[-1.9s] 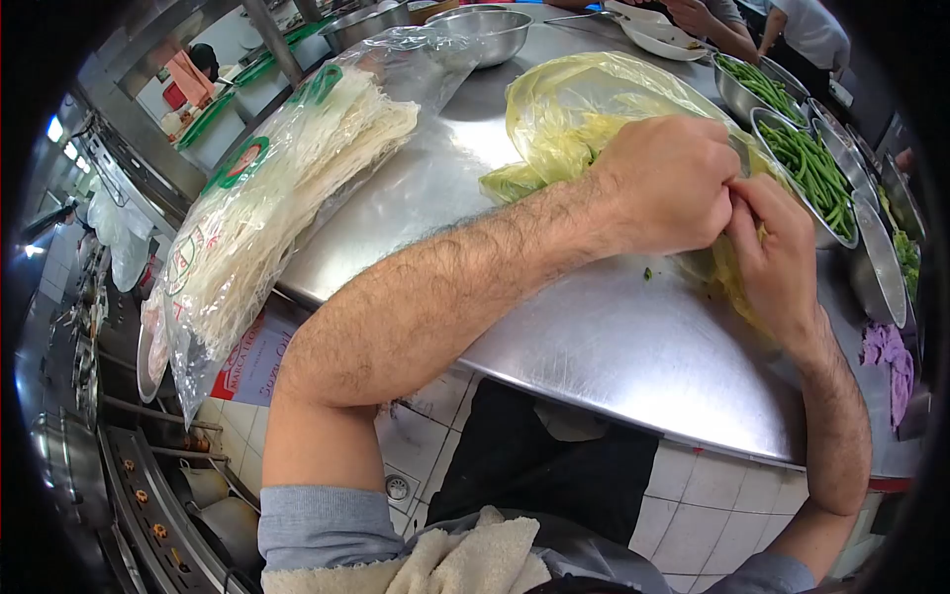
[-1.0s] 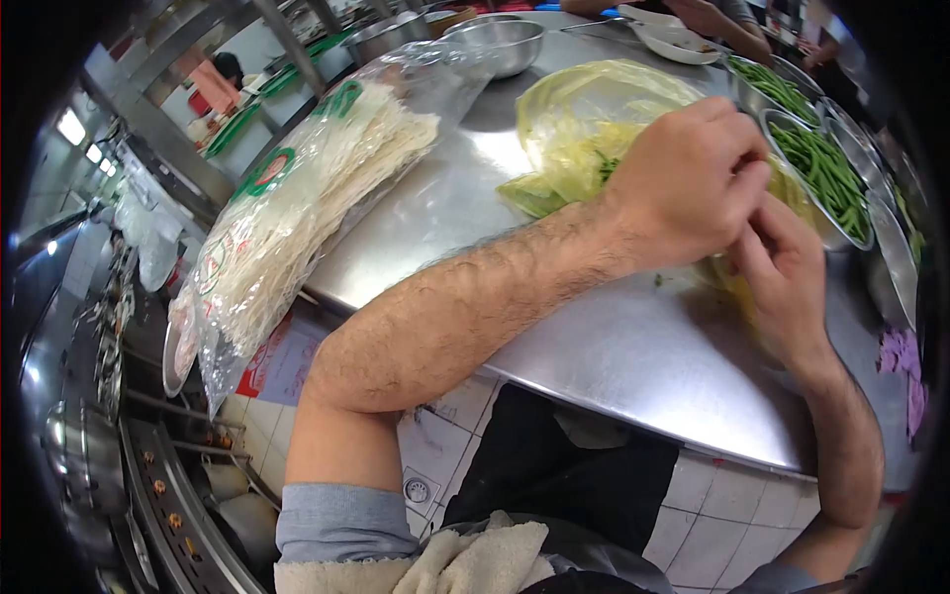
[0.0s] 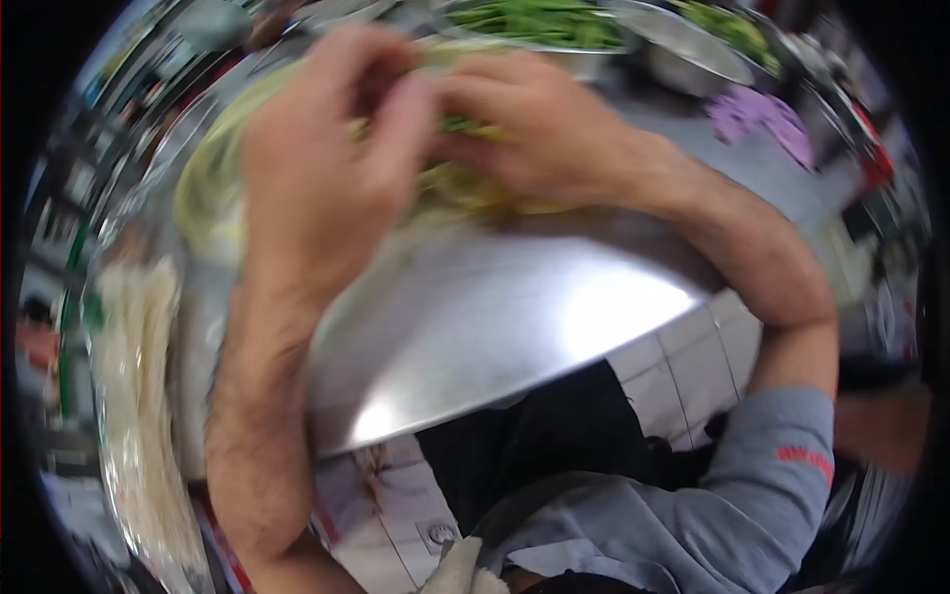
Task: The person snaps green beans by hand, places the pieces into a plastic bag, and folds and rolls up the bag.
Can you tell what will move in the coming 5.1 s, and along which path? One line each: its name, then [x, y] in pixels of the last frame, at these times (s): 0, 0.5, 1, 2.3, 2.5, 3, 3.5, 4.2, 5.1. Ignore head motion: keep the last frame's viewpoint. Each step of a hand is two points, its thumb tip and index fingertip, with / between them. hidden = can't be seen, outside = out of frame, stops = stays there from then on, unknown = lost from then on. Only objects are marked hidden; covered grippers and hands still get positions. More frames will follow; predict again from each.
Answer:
green bean: [457, 126] [421, 55] hidden hidden hidden hidden hidden hidden hidden
green bean: hidden hidden hidden [336, 125] [362, 125] hidden hidden hidden hidden
green bean: hidden hidden hidden hidden hidden hidden [358, 108] [387, 79] [379, 106]
left hand: [416, 83]/[409, 65] [381, 59]/[374, 54] [357, 167]/[356, 137] [309, 149]/[299, 142] [327, 152]/[327, 135] [352, 193]/[357, 163] [328, 135]/[323, 122] [377, 100]/[374, 93] [367, 115]/[362, 98]
right hand: [440, 151]/[430, 109] [459, 101]/[457, 85] [608, 15]/[624, 16] [374, 122]/[387, 108] [405, 106]/[422, 100] [405, 171]/[414, 155] [420, 113]/[437, 112] [397, 82]/[410, 101] [393, 105]/[396, 94]

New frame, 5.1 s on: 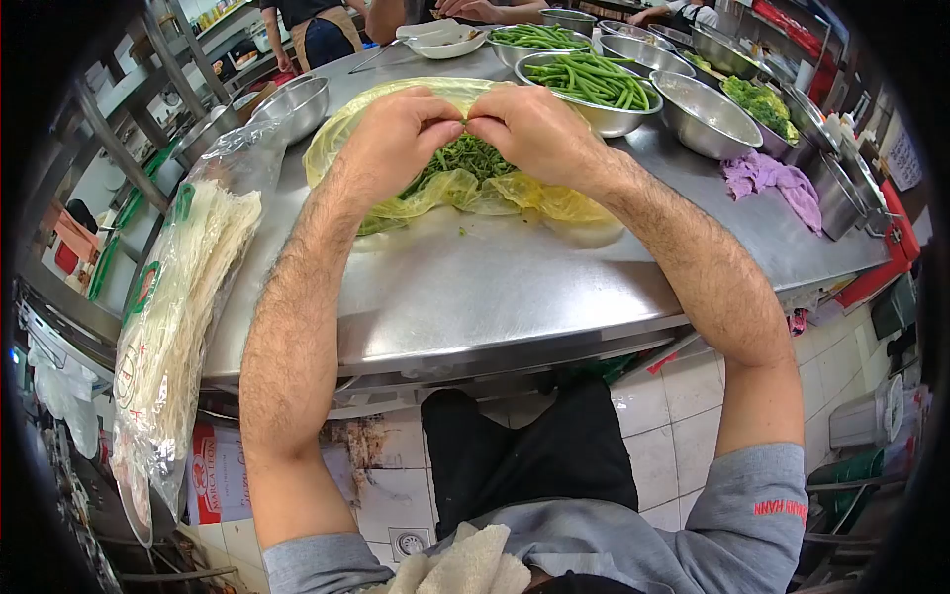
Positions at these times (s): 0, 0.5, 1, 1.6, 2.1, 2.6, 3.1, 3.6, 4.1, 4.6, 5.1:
green bean: [465, 122] [465, 110] [465, 97] [454, 90] hidden hidden hidden hidden hidden hidden hidden
green bean: hidden hidden hidden hidden hidden [447, 132] [448, 126] [446, 110] [444, 93] [461, 113] [465, 97]
left hand: [456, 125]/[455, 114] [460, 131]/[455, 122] [462, 90]/[451, 92] [435, 71]/[430, 67] [427, 172]/[420, 158] [434, 133]/[434, 102] [464, 141]/[460, 79] [471, 130]/[464, 124] [453, 82]/[444, 74] [456, 113]/[446, 104] [450, 109]/[435, 102]
right hand: [475, 123]/[477, 117] [485, 135]/[485, 134] [477, 114]/[463, 130] [473, 106]/[467, 98] [605, 58]/[618, 61] [482, 151]/[471, 131] [470, 145]/[469, 132] [482, 128]/[487, 131] [472, 129]/[457, 123] [478, 116]/[474, 108] [488, 110]/[494, 111]

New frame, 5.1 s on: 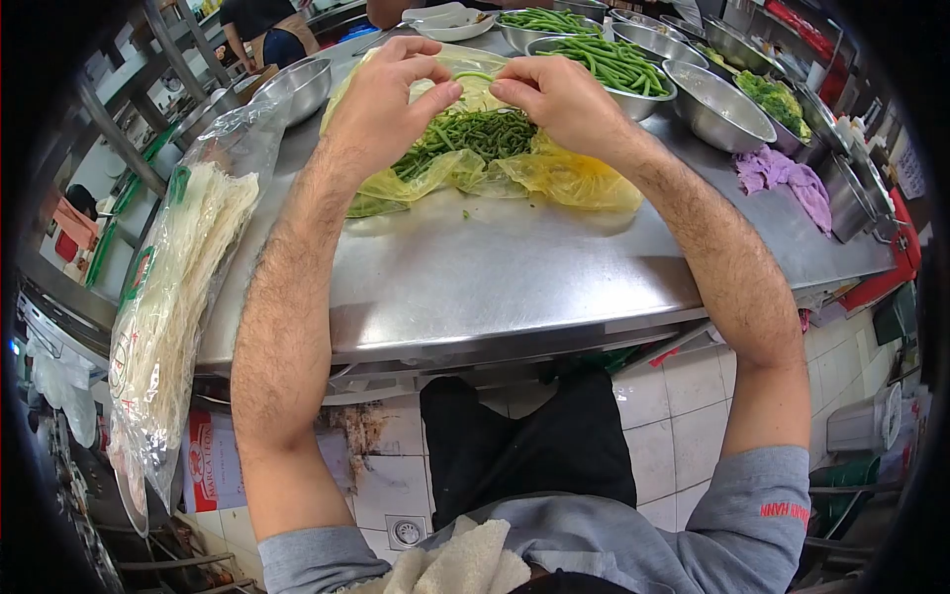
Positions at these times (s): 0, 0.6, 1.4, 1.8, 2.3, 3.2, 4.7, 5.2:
green bean: hidden hidden hidden hidden hidden hidden [468, 64] [477, 88]
left hand: [456, 87]/[440, 80] [451, 82]/[446, 77] [483, 82]/[479, 77] [444, 60]/[434, 64] [457, 51]/[453, 49] [396, 148]/[387, 133] [471, 57]/[467, 55] [474, 89]/[462, 78]
right hand: [496, 89]/[502, 91] [498, 87]/[501, 86] [499, 76]/[492, 103] [481, 119]/[477, 114] [475, 81]/[466, 67] [474, 165]/[457, 162] [487, 96]/[485, 113] [484, 92]/[484, 89]

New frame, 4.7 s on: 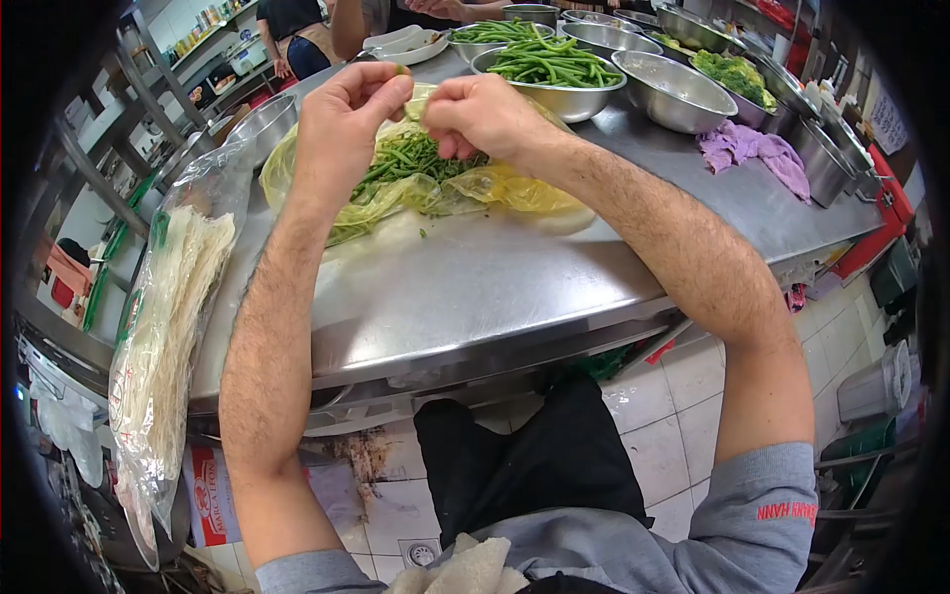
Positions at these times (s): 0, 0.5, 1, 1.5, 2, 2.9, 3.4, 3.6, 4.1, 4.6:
green bean: [407, 86] [419, 108] [426, 102] hidden hidden hidden hidden hidden hidden hidden
green bean: hidden hidden hidden hidden hidden hidden [386, 85] [383, 80] [420, 90] [432, 93]
left hand: [406, 79]/[404, 78] [415, 109]/[404, 101] [420, 112]/[404, 112] [365, 154]/[360, 145] [368, 167]/[366, 156] [417, 134]/[417, 124] [344, 60]/[346, 56] [325, 60]/[330, 55] [395, 101]/[394, 79] [421, 111]/[411, 102]
right hand: [430, 114]/[432, 132] [424, 111]/[427, 108] [442, 117]/[435, 101] [515, 32]/[519, 26] [424, 115]/[420, 104] [428, 118]/[438, 125] [419, 134]/[421, 135] [427, 119]/[435, 134] [449, 102]/[462, 107] [441, 96]/[464, 108]

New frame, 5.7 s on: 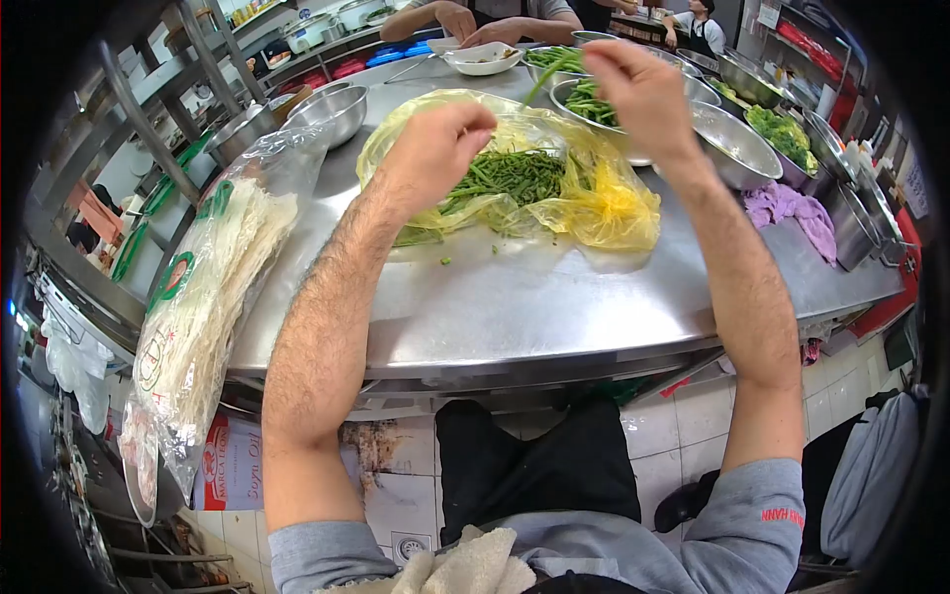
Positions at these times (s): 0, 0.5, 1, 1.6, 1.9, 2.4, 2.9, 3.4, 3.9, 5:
green bean: hidden hidden hidden hidden [496, 131] [497, 123] [498, 114] [500, 105] [527, 100] hidden
left hand: [484, 125]/[485, 112] [482, 168]/[483, 155] [493, 156]/[496, 145] [514, 137]/[514, 137] [488, 104]/[484, 93] [497, 138]/[494, 128] [515, 163]/[511, 157] [500, 116]/[484, 107] [510, 118]/[500, 110] [473, 160]/[475, 150]
right hand: [587, 59]/[583, 50] [523, 140]/[521, 134] [534, 159]/[535, 160] [530, 134]/[528, 153] [514, 154]/[509, 151] [526, 140]/[522, 141] [541, 131]/[533, 143] [511, 157]/[507, 125] [526, 131]/[523, 108] [503, 160]/[503, 155]

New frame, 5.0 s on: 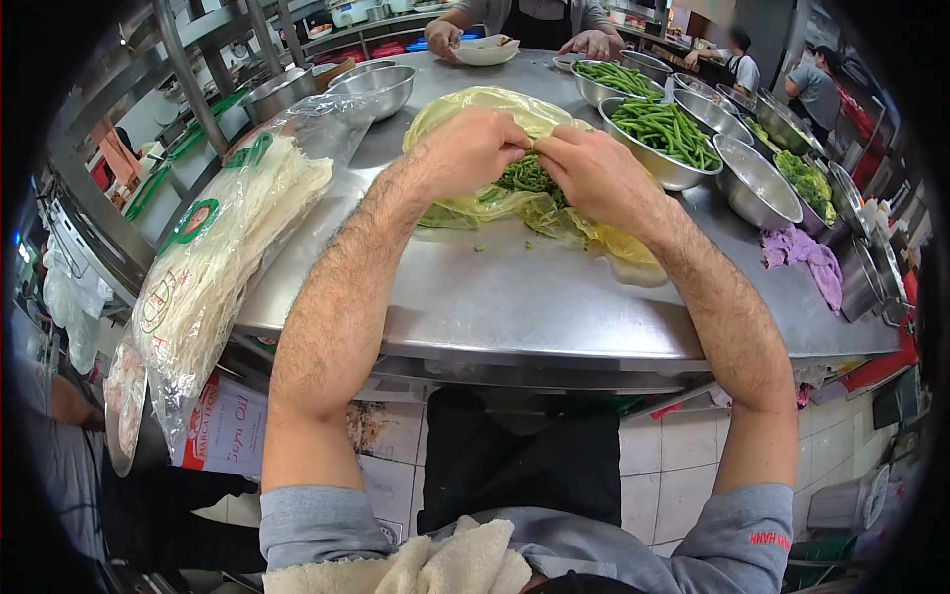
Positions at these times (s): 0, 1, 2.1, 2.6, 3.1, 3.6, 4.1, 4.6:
green bean: [531, 147] [532, 114] hidden hidden hidden hidden hidden hidden
green bean: hidden hidden hidden [550, 141] [549, 127] [548, 112] [596, 109] [643, 109]
left hand: [521, 156]/[523, 148] [531, 95]/[523, 92] [507, 160]/[509, 157] [535, 145]/[535, 138] [550, 153]/[556, 136] [530, 115]/[530, 103] [548, 141]/[548, 100] [482, 207]/[473, 190]
right hand: [550, 162]/[550, 157] [548, 141]/[545, 148] [664, 97]/[674, 101] [566, 152]/[564, 142] [560, 155]/[565, 148] [575, 138]/[575, 135] [552, 156]/[551, 140] [638, 97]/[636, 83]

